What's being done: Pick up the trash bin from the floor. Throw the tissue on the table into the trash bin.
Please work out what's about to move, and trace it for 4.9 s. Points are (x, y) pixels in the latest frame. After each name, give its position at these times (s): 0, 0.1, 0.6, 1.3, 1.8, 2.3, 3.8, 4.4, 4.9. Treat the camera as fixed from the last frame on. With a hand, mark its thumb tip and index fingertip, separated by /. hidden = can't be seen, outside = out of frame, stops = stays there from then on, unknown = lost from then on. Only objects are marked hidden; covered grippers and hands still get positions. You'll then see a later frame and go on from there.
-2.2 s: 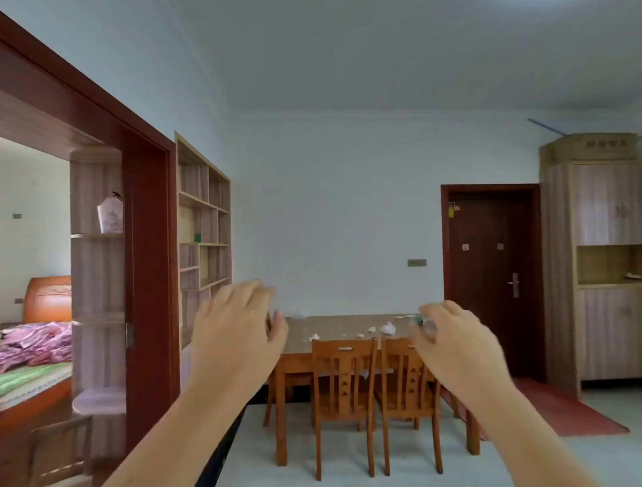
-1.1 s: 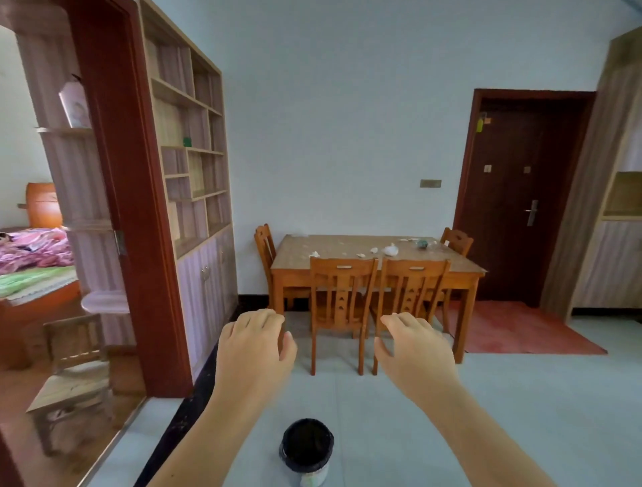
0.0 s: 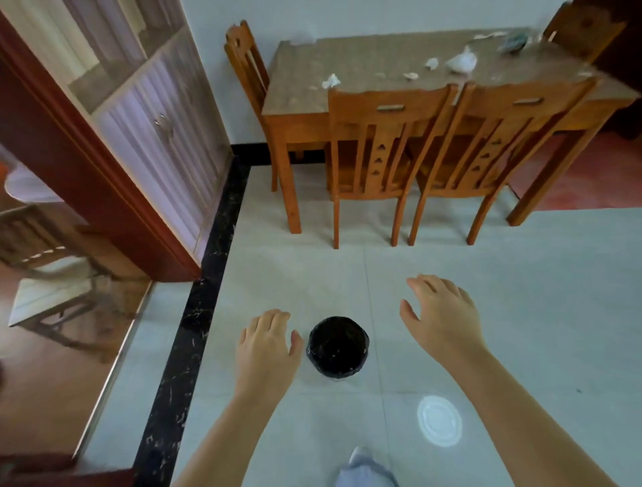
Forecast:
trash bin with black liner: (338, 347) (338, 347) (338, 347) (337, 347) (324, 330) (300, 278) (244, 113) (250, 62) (258, 36)
left hand: (292, 330)/(285, 313) (300, 316)/(292, 301) (310, 333)/(305, 328) (314, 362)/(315, 361) (311, 340)/(305, 343) (286, 284)/(277, 292) (212, 106)/(209, 114) (227, 54)/(227, 60) (241, 21)/(240, 31)
right hand: (405, 301)/(412, 282) (395, 290)/(401, 276) (356, 318)/(360, 311) (345, 349)/(348, 339) (344, 331)/(349, 321) (342, 273)/(347, 260) (314, 105)/(321, 91) (312, 67)/(317, 60) (302, 37)/(308, 30)

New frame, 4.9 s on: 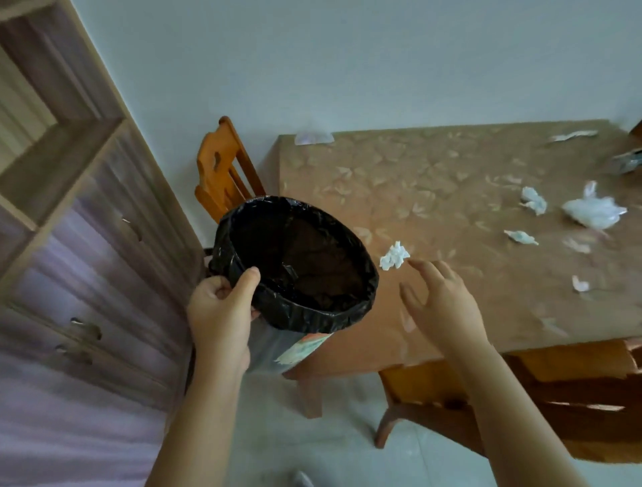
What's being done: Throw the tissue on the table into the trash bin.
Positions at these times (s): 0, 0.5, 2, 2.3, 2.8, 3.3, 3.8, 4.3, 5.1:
trash bin with black liner: (291, 277) (308, 196) (333, 185) (326, 184) (267, 188) (100, 245) (20, 248) (63, 135) (142, 43)
crumpled white tissue: (394, 256) (394, 256) (376, 177) (344, 189) (279, 212) (115, 271) (33, 276) (79, 159) (142, 62)
left hand: (250, 266)/(247, 287) (282, 185)/(273, 200) (308, 170)/(298, 174) (302, 171)/(292, 176) (232, 182)/(223, 198) (54, 249)/(28, 274) outside (16, 126)/(6, 141) (124, 31)/(121, 36)
right hand: (401, 283)/(410, 257) (399, 247)/(402, 235) (383, 174)/(389, 176) (360, 181)/(362, 164) (338, 195)/(341, 180) (229, 242)/(236, 222) (163, 242)/(172, 219) (184, 159)/(194, 143) (220, 95)/(230, 84)

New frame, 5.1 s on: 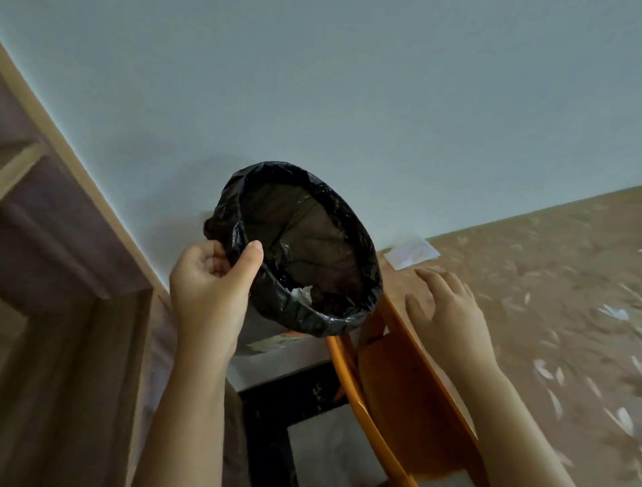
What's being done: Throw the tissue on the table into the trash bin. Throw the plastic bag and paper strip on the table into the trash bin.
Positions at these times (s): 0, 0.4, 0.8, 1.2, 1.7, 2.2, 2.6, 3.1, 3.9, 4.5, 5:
trash bin with black liner: (295, 255) (323, 209) (340, 189) (352, 187) (355, 186) (349, 189) (335, 199) (315, 201) (318, 210) (635, 371) outside
translucent plastic wrapper: (411, 252) (411, 252) (411, 252) (411, 252) (411, 252) (403, 254) (414, 219) (391, 161) (310, 222) (582, 370) outside
left hand: (255, 239)/(246, 248) (302, 184)/(285, 193) (336, 168)/(320, 169) (347, 164)/(331, 167) (348, 165)/(332, 172) (342, 168)/(327, 169) (323, 176)/(309, 177) (289, 177)/(275, 195) (291, 183)/(285, 191) (600, 320)/(576, 323) outside
right hand: (410, 296)/(417, 270) (412, 264)/(420, 246) (410, 243)/(415, 230) (413, 249)/(414, 231) (418, 251)/(408, 232) (420, 255)/(418, 240) (415, 222)/(433, 208) (393, 167)/(419, 151) (406, 227)/(416, 210) outside outside

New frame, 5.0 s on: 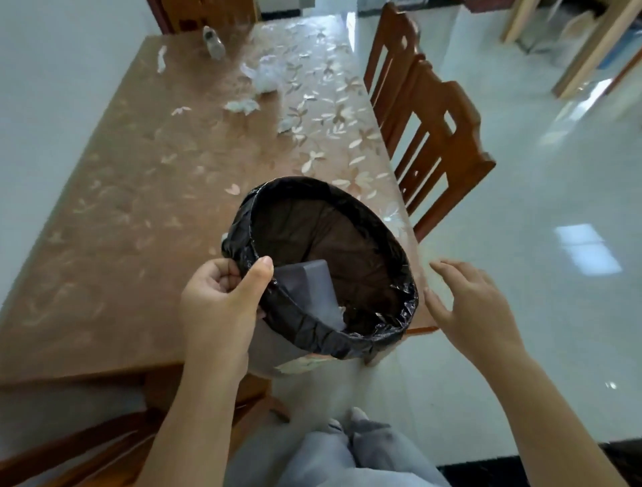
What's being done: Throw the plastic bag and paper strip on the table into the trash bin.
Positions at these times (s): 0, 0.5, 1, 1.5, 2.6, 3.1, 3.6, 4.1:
trash bin with black liner: (318, 275) (511, 285) outside outside outside outside (374, 8) (340, 34)
translucent plastic wrapper: (308, 291) (503, 292) outside outside outside (413, 7) (374, 26) (343, 52)
left hand: (263, 254)/(251, 268) (471, 247)/(452, 253) outside (618, 61)/(603, 70) outside outside (380, 1)/(389, 18) (343, 36)/(353, 33)
right hand: (427, 292)/(434, 265) (610, 351)/(626, 329) outside outside outside (396, 6)/(380, 1) (333, 62)/(318, 65) (296, 115)/(284, 118)

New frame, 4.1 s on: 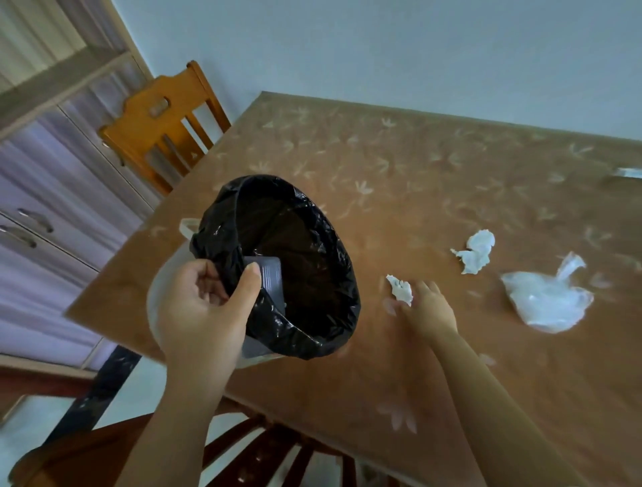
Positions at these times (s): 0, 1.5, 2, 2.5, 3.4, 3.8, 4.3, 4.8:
trash bin with black liner: (273, 269) (382, 310) (415, 235) (401, 218) (384, 336) (420, 417) (553, 420) (567, 363)
translucent plastic wrapper: (267, 281) (377, 317) (413, 244) (400, 228) (381, 345) (411, 419) (549, 424) (563, 370)
small white tissue scrap: (400, 290) (365, 332) (375, 291) (369, 285) (379, 344) (426, 383) (444, 376) hidden
twisted white tissue: (475, 251) (475, 251) (475, 251) (476, 242) (508, 318) (430, 408) (593, 449) (599, 388)
left hand: (252, 264)/(239, 278) (356, 284)/(336, 303) (391, 218)/(385, 237) (379, 207)/(369, 221) (353, 316)/(325, 339) (392, 386)/(358, 409) (523, 396)/(474, 422) (528, 347)/(525, 385)
right hand: (397, 299)/(408, 287) (494, 308)/(494, 294) (470, 253)/(479, 242) (468, 260)/(467, 253) (517, 332)/(517, 332) (465, 414)/(465, 380) outside (554, 323)/(554, 300)

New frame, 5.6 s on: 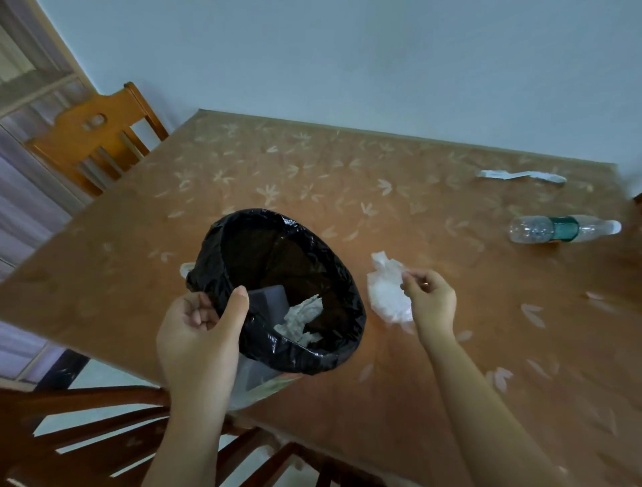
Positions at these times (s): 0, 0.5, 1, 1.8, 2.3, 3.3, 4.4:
trash bin with black liner: (275, 300) (250, 342) (254, 387) outside hidden outside outside
translucent plastic wrapper: (268, 305) (243, 343) hidden hidden hidden hidden hidden
twisted white tissue: (300, 317) (280, 367) hidden hidden hidden hidden hidden
knotted white plastic bag: (390, 291) (344, 273) (285, 396) outside hidden outside outside
left hand: (234, 289)/(216, 317) (206, 314)/(184, 354) (205, 355)/(176, 390) outside unknown
right hand: (406, 273)/(403, 274) (377, 249)/(378, 249) (390, 352)/(383, 319) outside unknown

